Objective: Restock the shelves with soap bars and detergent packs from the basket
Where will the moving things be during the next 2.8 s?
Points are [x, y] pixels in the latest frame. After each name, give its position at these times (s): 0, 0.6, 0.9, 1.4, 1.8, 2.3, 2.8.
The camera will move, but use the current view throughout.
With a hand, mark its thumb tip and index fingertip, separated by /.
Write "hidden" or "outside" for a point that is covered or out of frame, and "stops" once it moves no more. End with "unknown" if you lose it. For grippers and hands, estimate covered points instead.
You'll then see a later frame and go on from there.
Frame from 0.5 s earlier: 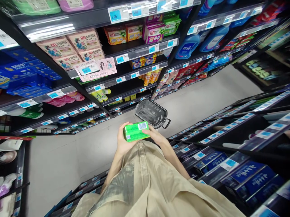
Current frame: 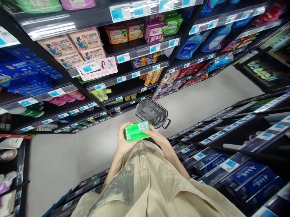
green soap bar pack: [137, 131] [136, 131] [130, 126] [137, 133] [155, 126] [160, 120] [160, 116]
left hand: [143, 138]/[130, 123] [142, 138]/[134, 129] [125, 128]/[125, 125] [131, 128]/[137, 133] [133, 99]/[132, 99] [115, 74]/[115, 77] [112, 76]/[111, 80]
right hand: [141, 130]/[137, 127] [145, 128]/[138, 126] [138, 133]/[139, 134] [136, 140]/[136, 129] [153, 129]/[156, 125] [157, 123]/[160, 118] [158, 119]/[160, 115]

